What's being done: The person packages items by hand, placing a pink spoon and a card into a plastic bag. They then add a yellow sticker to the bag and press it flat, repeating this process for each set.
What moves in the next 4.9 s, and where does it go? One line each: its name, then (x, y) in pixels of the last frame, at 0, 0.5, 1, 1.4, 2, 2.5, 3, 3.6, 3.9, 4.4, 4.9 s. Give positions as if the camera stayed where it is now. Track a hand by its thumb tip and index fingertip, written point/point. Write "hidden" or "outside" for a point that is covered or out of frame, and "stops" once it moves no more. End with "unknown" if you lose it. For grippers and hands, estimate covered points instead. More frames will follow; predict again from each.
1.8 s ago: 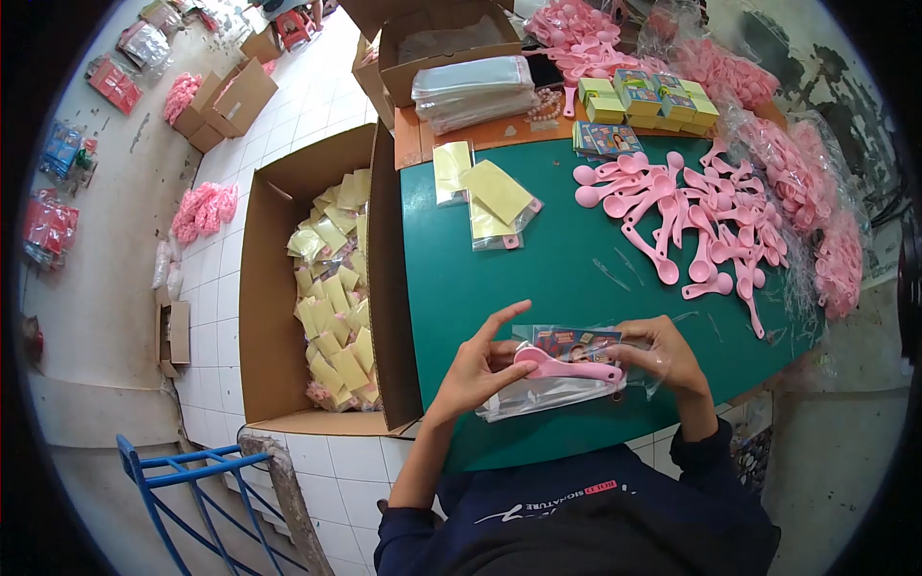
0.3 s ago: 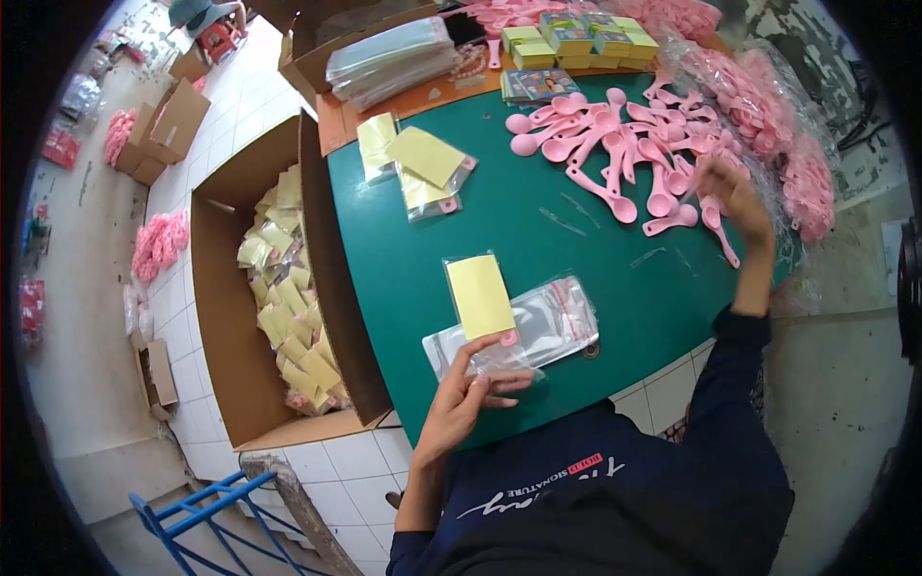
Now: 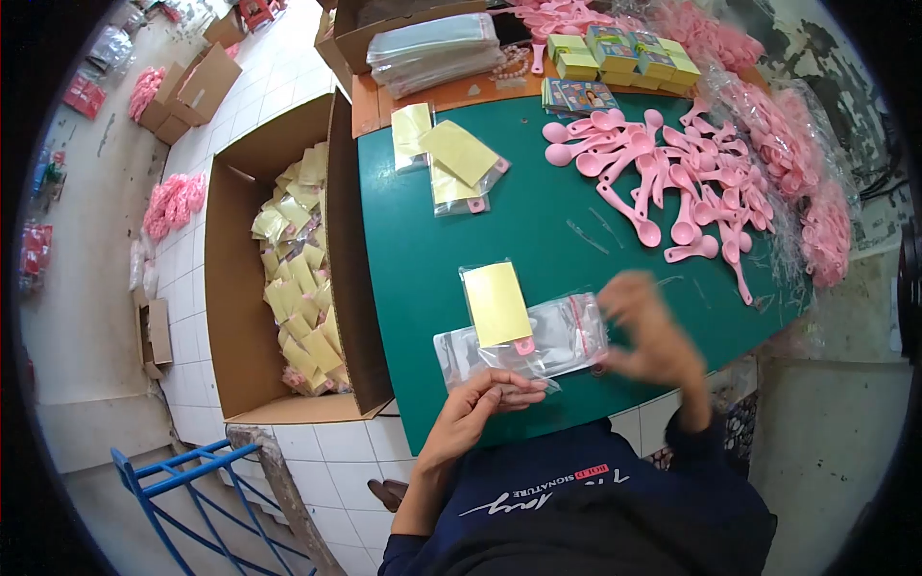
clear plastic bag: (501, 320) (511, 340) (506, 333) (504, 336) (454, 236) stops
pink plastic spoon: (524, 346) (538, 368) (538, 366) (537, 369) (498, 245) stops
yellow-backed picture card: (497, 302) (507, 329) (505, 327) (503, 330) (450, 232) stops
clear plastic bag: hidden hidden hidden hidden (528, 336) (531, 339) (540, 329) (510, 267) (502, 247) (508, 272) (549, 319)
pink plastic spoon: (630, 215) (630, 215) (630, 215) (630, 215) (633, 215) (612, 308) (578, 309) (499, 294) (479, 287) (489, 295) (546, 320)
yellow-backed picture card: hidden hidden hidden hidden hidden hidden hidden (580, 92) (585, 89) (568, 224) (560, 305)
left hand: (499, 386)/(525, 379) (503, 398)/(502, 386) (497, 385)/(488, 381) (494, 386)/(483, 347) (554, 318)/(549, 299) (540, 309)/(532, 292) (557, 308)/(556, 279) (479, 253)/(509, 252) (462, 237)/(493, 245) (482, 241)/(504, 249) (544, 298)/(535, 234)
right hand: (602, 350)/(599, 301) (552, 381)/(553, 370) (545, 355)/(550, 353) (550, 359)/(536, 330) (631, 218)/(628, 195) (636, 283)/(639, 267) (607, 286)/(616, 254) (600, 87)/(610, 91) (610, 86)/(616, 85) (621, 210)/(611, 190) (572, 305)/(571, 296)

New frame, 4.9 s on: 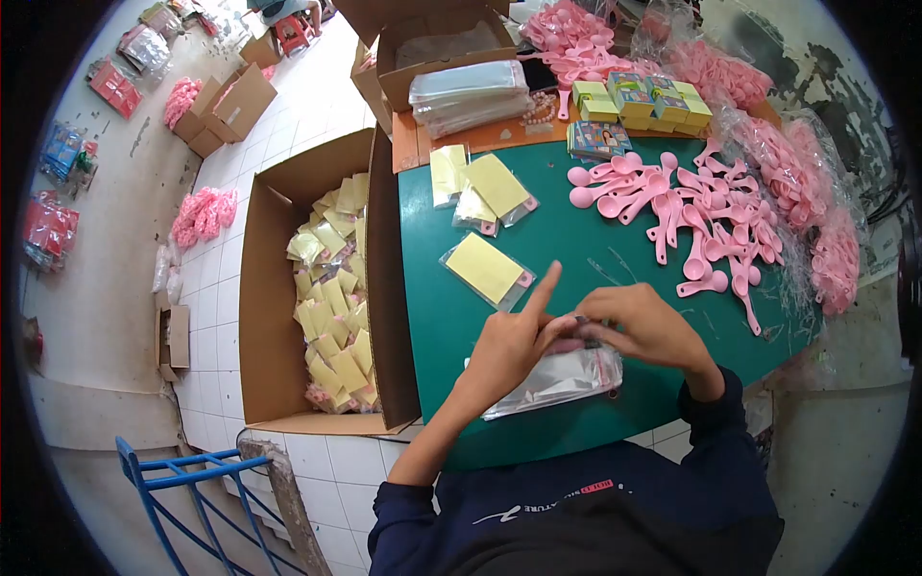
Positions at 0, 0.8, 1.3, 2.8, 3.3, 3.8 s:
clear plastic bag: (569, 343) (584, 370) (535, 349) (542, 392) (539, 386) (533, 295)
pink plastic spoon: (566, 344) (562, 385) (553, 372) (562, 415) (562, 420) (568, 327)
yellow-backed picture card: (579, 331) (565, 363) (534, 332) (539, 375) (538, 381) (530, 291)
left hand: (565, 325)/(559, 268) (524, 374)/(507, 317) (516, 411)/(503, 370) (521, 436)/(521, 428) (524, 428)/(516, 420) (508, 351)/(494, 300)
right hand: (589, 331)/(589, 323) (592, 368)/(600, 359) (546, 427)/(545, 407) (571, 429)/(575, 420) (568, 414)/(574, 410) (592, 333)/(595, 290)

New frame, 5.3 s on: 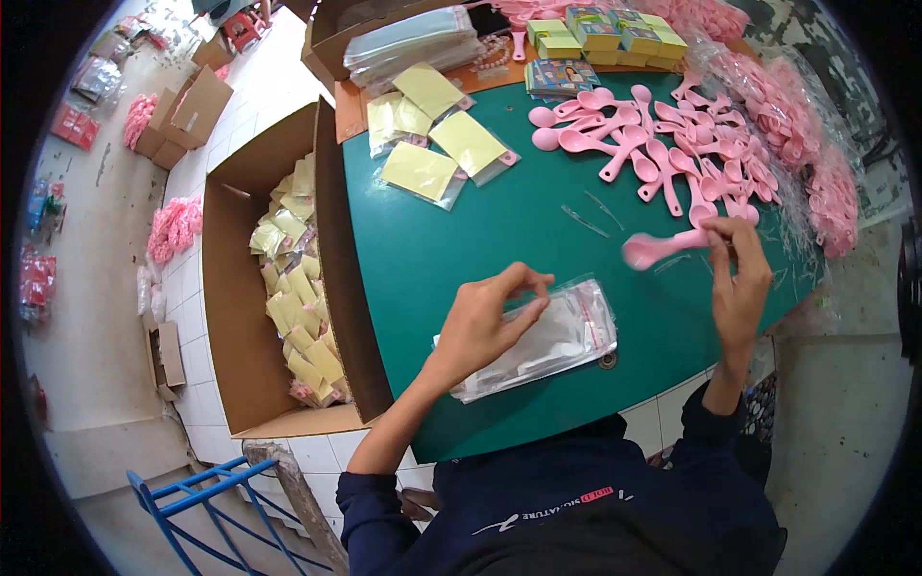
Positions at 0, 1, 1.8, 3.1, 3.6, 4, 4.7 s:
clear plastic bag: (533, 328) (548, 290) (495, 250) (527, 301) (546, 339) (500, 328) (503, 321)
pink plastic spoon: (667, 246) (565, 283) (480, 281) (521, 288) (536, 351) (517, 359) (508, 354)
yellow-backed picture card: hidden (554, 62) (568, 66) (509, 333) (512, 346) (483, 318) (491, 309)
left hand: (546, 301)/(535, 288) (544, 273)/(552, 246) (450, 219)/(498, 217) (530, 290)/(497, 206) (487, 364)/(449, 291) (494, 390)/(469, 343) (475, 395)/(466, 385)
right hand: (711, 233)/(712, 222) (597, 231)/(605, 222) (595, 64)/(604, 64) (548, 305)/(541, 287) (571, 326)/(574, 318) (541, 387)/(525, 349) (533, 360)/(526, 341)

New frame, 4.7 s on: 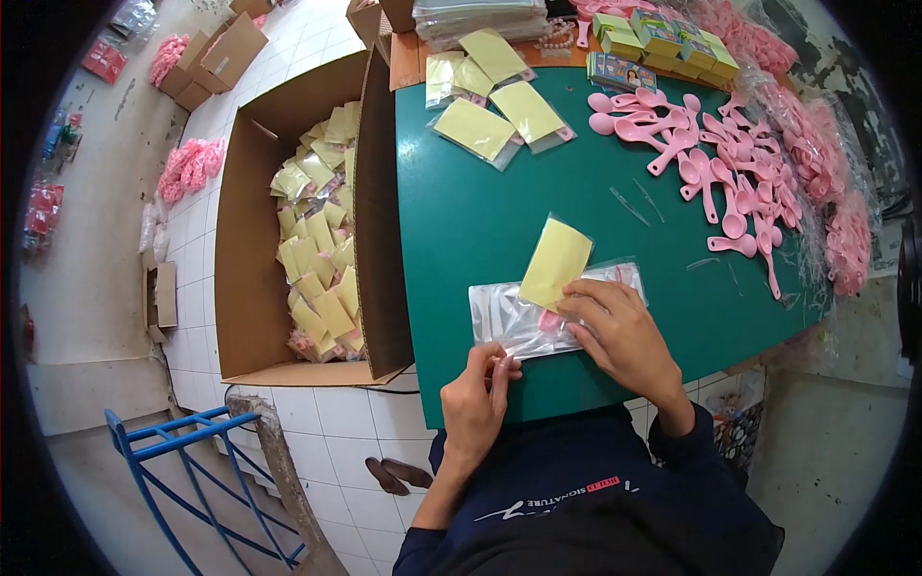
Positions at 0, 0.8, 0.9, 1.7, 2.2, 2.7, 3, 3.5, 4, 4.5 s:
clear plastic bag: (549, 285) (541, 295) (540, 299) (545, 317) (551, 329) (557, 340) (552, 336) (549, 338) (529, 284) (478, 102)
pink plastic spoon: (549, 320) (562, 320) (564, 327) (568, 342) (570, 353) (580, 365) (582, 377) (582, 378) (572, 332) (508, 124)
yellow-backed picture card: (555, 264) (541, 274) (541, 279) (548, 289) (552, 302) (555, 313) (553, 327) (549, 330) (528, 277) (476, 98)
left hand: (507, 359)/(499, 348) (510, 389)/(500, 343) (518, 379)/(502, 330) (539, 375)/(555, 363) (575, 400)/(588, 398) (549, 391)/(545, 377) (553, 402)/(546, 393) (543, 389)/(535, 378) (528, 342)/(524, 288) (587, 290)/(583, 267)
right hand: (575, 328)/(571, 308) (536, 398)/(540, 382) (540, 398)/(547, 387) (591, 362)/(587, 335) (593, 359)/(594, 343) (600, 376)/(604, 364) (597, 371)/(598, 370) (596, 361)/(591, 342) (605, 326)/(589, 276) (690, 181)/(678, 170)

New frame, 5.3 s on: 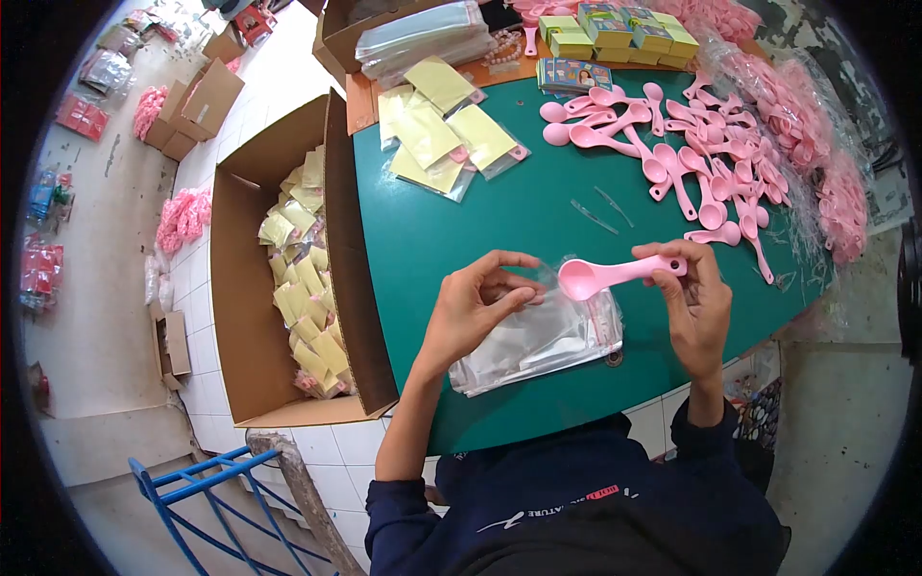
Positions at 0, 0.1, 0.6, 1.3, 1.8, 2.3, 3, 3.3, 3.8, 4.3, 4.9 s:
clear plastic bag: (530, 317) (529, 315) (529, 311) (534, 283) (501, 257) (510, 292) (507, 273) (521, 273) (547, 223) (507, 309) (515, 318)
pink plastic spoon: (619, 274) (610, 273) (601, 269) (536, 291) (494, 288) (496, 315) (481, 294) (515, 286) (521, 245) (527, 327) (543, 346)
yellow-backed picture card: (573, 73) (573, 73) (573, 73) (573, 73) (562, 70) (565, 254) (528, 230) (521, 253) (525, 219) (511, 276) (515, 300)
left hand: (532, 293)/(531, 263) (534, 295)/(531, 264) (532, 296)/(529, 271) (505, 263)/(537, 262) (468, 240)/(500, 237) (483, 273)/(504, 272) (484, 252)/(492, 242) (509, 254)/(480, 192) (478, 263)/(444, 201) (488, 364)/(463, 316) (507, 386)/(480, 325)
right hand: (656, 269)/(658, 250) (647, 267)/(648, 245) (641, 259)/(644, 230) (593, 111)/(579, 121) (581, 70)/(581, 63) (618, 248)/(600, 225) (574, 234)/(577, 217) (539, 267)/(530, 250) (562, 214)/(559, 205) (552, 382)/(533, 350) (528, 423)/(529, 403)

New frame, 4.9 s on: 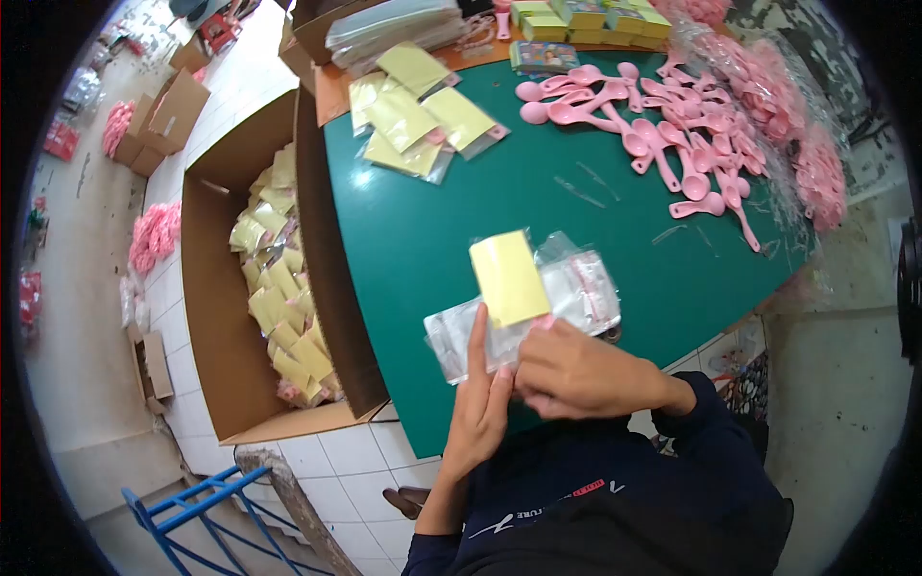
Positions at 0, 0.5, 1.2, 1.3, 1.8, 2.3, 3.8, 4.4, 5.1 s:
clear plastic bag: (511, 295) (515, 319) (527, 346) (523, 346) (523, 349) (409, 118) (412, 96) stops
pink plastic spoon: (543, 324) (537, 334) (565, 383) (566, 381) (561, 385) (448, 140) (441, 113) stops
yellow-backed picture card: (509, 278) (505, 288) (525, 338) (521, 340) (520, 343) (406, 113) (409, 92) stops
clear plastic bag: hidden hidden hidden hidden hidden hidden (518, 289) (496, 256) (520, 260)
pink plastic spoon: hidden (583, 116) (583, 116) (583, 116) (583, 116) (574, 114) (578, 227) (511, 270) (504, 260)
left hand: (506, 372)/(473, 308) (507, 366)/(532, 350) (529, 407)/(525, 403) (531, 408)/(525, 404) (524, 403)/(506, 389) (468, 207)/(430, 176) (514, 256)/(517, 230) (495, 250)/(519, 249) (472, 205)/(497, 195)
right hand: (534, 408)/(534, 387) (737, 180)/(743, 151) (577, 392)/(575, 380) (571, 387)/(571, 381) (569, 376)/(561, 350) (582, 116)/(576, 94) (615, 202)/(632, 176) (538, 244)/(540, 217) (557, 44)/(564, 38)

